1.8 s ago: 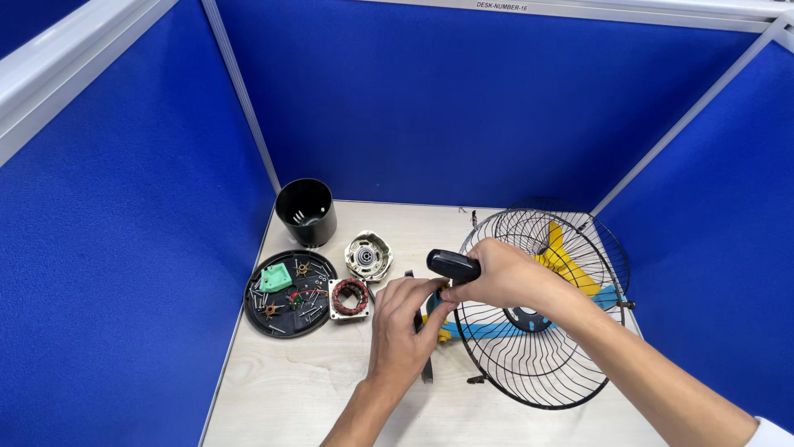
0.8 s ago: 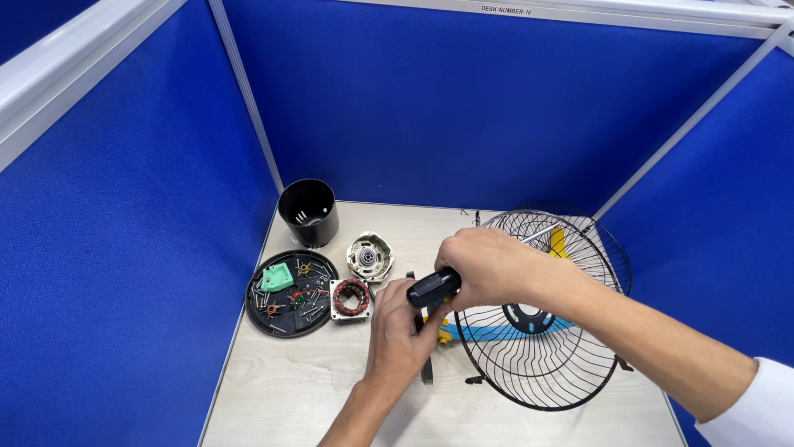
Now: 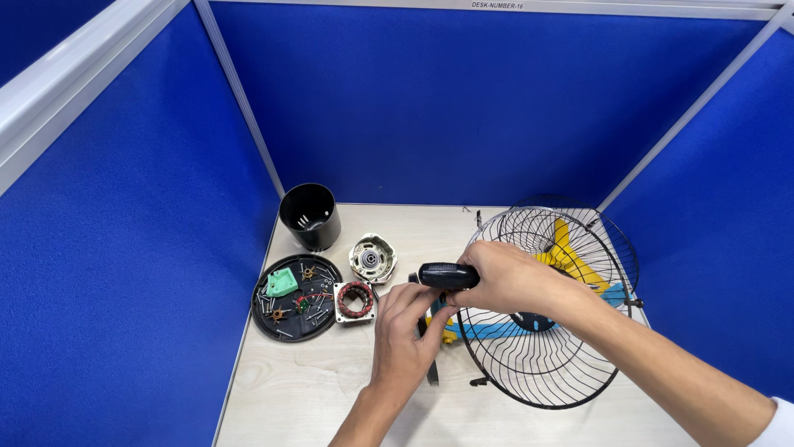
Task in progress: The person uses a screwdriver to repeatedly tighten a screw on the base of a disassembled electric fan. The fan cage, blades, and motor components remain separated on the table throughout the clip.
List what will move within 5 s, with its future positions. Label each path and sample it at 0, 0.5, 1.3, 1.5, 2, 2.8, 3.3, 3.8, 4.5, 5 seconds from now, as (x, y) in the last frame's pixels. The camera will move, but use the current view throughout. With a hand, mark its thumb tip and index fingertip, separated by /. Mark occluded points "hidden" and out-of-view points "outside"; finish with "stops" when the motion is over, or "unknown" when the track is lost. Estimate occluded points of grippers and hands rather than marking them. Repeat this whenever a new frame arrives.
black-handled screwdriver: (458, 276) (468, 272) (512, 227) (512, 231) (514, 233) (507, 236) (491, 235) (495, 236) (496, 235) (505, 234)
right hand: (455, 306)/(468, 293) (451, 301)/(465, 295) (563, 169)/(518, 240) (574, 183)/(516, 245) (570, 190)/(514, 249) (545, 191)/(507, 256) (535, 190)/(479, 250) (550, 191)/(481, 255) (558, 189)/(475, 246) (575, 183)/(476, 238)

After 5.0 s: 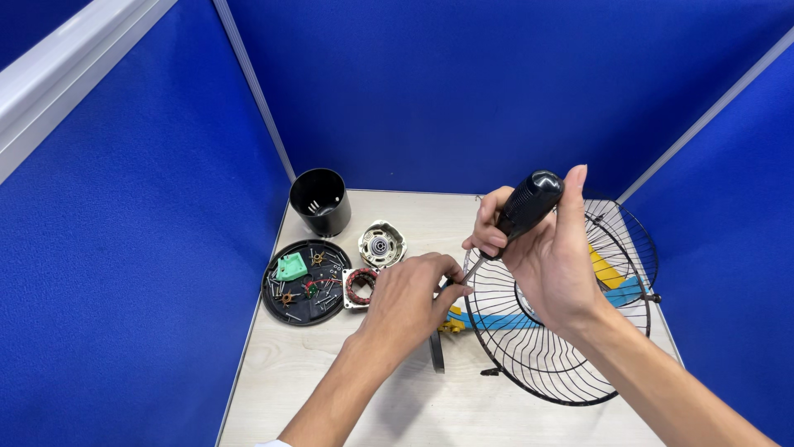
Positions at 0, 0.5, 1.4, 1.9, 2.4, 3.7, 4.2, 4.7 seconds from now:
right hand: (591, 167)/(485, 224) (595, 167)/(506, 211) (576, 191)/(504, 214) (584, 175)/(481, 207) (572, 182)/(490, 217) (603, 169)/(506, 214) (590, 169)/(512, 211) (613, 162)/(513, 197)

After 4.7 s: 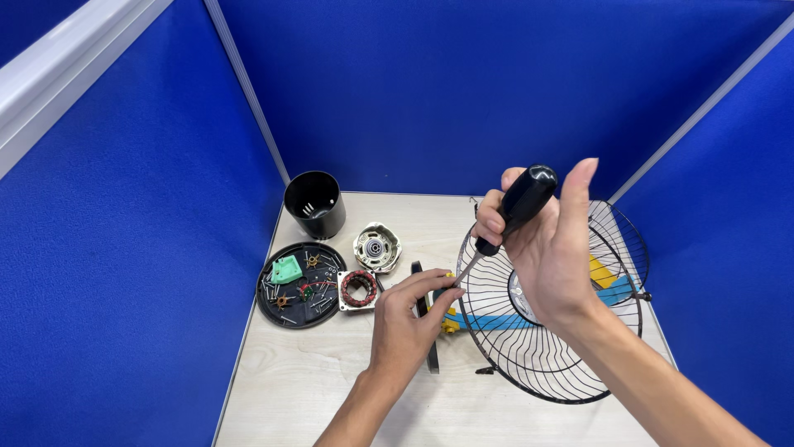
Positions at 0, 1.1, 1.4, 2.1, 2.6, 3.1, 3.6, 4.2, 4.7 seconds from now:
black-handled screwdriver: (511, 215) (506, 219) (503, 219) (504, 225) (516, 219) (507, 226) (517, 224) (489, 228) (476, 224)
right hand: (602, 164)/(505, 198) (583, 168)/(483, 211) (572, 169)/(496, 205) (577, 179)/(502, 226) (613, 183)/(499, 217) (582, 190)/(488, 238) (591, 188)/(505, 225) (550, 182)/(465, 240) (534, 188)/(468, 232)

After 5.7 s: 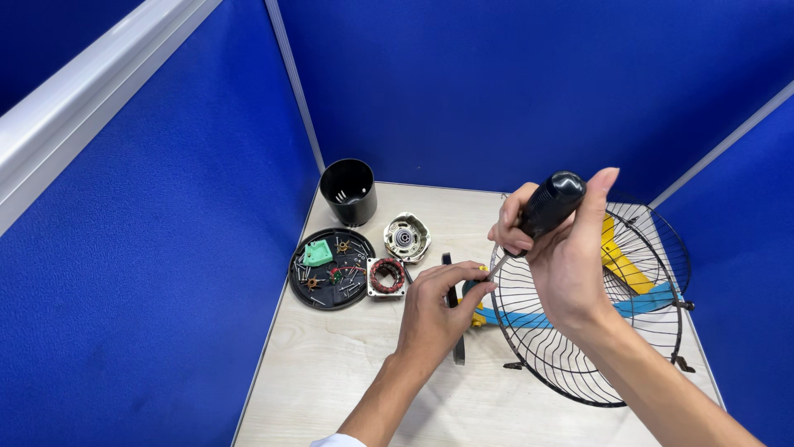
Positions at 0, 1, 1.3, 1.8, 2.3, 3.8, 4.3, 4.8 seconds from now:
black-handled screwdriver: (540, 217) (554, 213) (542, 211) (556, 210) (548, 217) (555, 211) (552, 208) (567, 207)
right hand: (620, 175)/(513, 231) (635, 182)/(538, 221) (620, 177)/(515, 226) (633, 178)/(539, 220) (623, 173)/(513, 229) (643, 172)/(533, 221) (623, 177)/(540, 220) (652, 170)/(540, 207)

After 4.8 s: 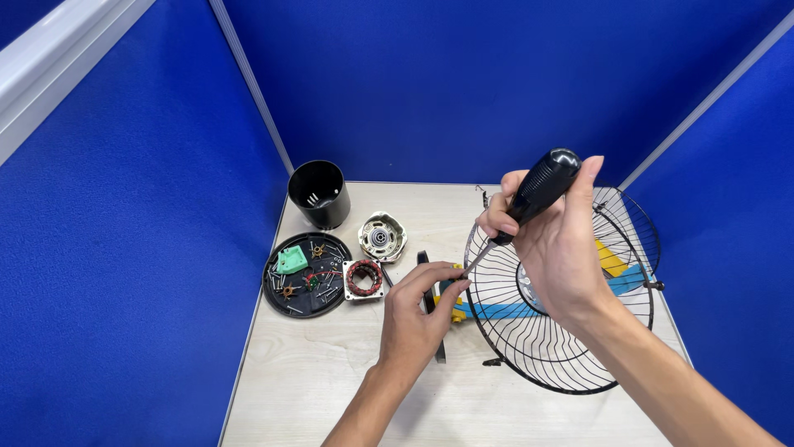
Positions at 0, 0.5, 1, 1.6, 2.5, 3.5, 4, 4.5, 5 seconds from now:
black-handled screwdriver: (530, 201) (524, 210) (524, 212) (524, 209) (511, 211) (508, 207) (502, 205) (515, 213) (507, 213)
right hand: (611, 159)/(504, 202) (608, 171)/(501, 213) (600, 180)/(506, 220) (596, 178)/(510, 210) (580, 183)/(495, 223) (585, 164)/(491, 215) (561, 173)/(490, 205) (603, 177)/(489, 238) (586, 173)/(483, 227)

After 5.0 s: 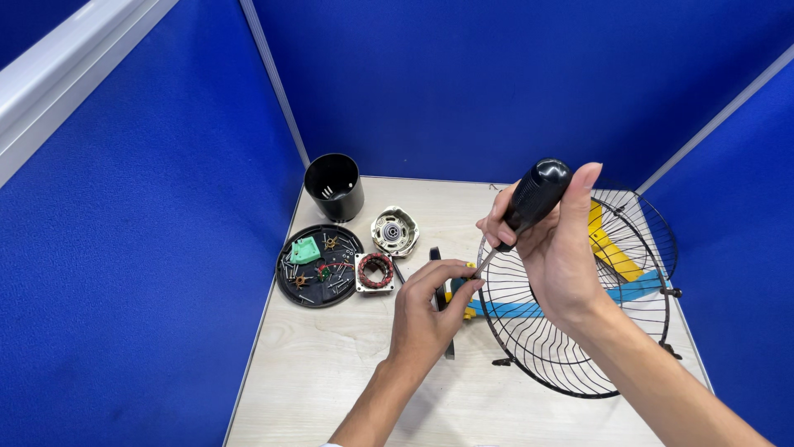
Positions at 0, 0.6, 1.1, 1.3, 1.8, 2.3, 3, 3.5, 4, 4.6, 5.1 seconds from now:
black-handled screwdriver: (526, 209) (525, 200) (539, 207) (532, 209) (542, 205) (534, 203) (538, 205) (533, 198) (542, 206) (581, 181) (502, 259)
right hand: (608, 171)/(501, 223) (598, 163)/(505, 210) (618, 180)/(525, 210) (611, 182)/(514, 213) (626, 168)/(523, 225) (615, 166)/(512, 220) (607, 173)/(521, 202) (605, 162)/(520, 192) (621, 177)/(521, 201) (681, 144)/(562, 188) (464, 282)/(468, 281)

